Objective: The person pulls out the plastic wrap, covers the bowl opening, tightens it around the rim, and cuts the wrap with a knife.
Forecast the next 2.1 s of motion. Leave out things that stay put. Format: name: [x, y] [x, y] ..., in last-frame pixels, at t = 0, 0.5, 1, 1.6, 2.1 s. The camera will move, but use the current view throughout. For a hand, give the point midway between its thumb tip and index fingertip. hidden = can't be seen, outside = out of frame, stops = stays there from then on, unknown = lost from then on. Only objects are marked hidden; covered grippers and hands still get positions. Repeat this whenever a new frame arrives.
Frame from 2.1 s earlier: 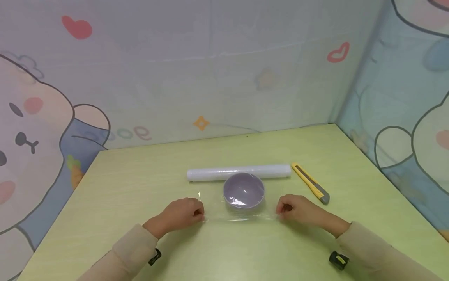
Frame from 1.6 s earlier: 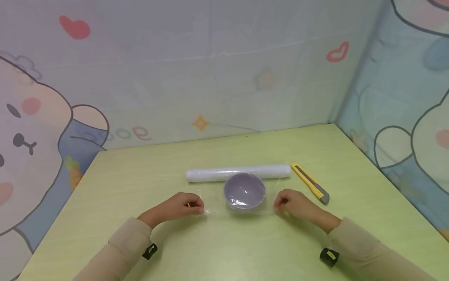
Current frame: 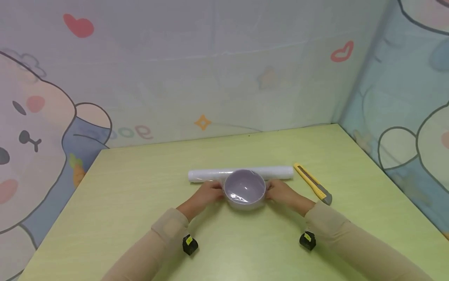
left hand: [227, 187] [229, 191] [236, 191] [242, 189] [230, 189]

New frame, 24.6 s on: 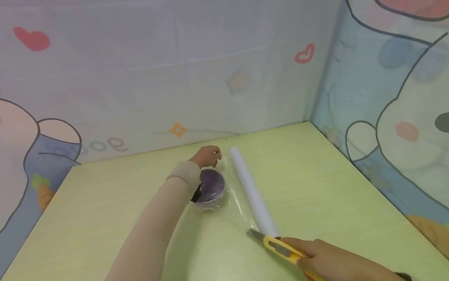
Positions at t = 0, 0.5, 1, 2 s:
yellow utility knife: [296, 258] [303, 231] [254, 184] [270, 195]
right hand: [281, 245] [285, 217] [247, 178] [262, 187]

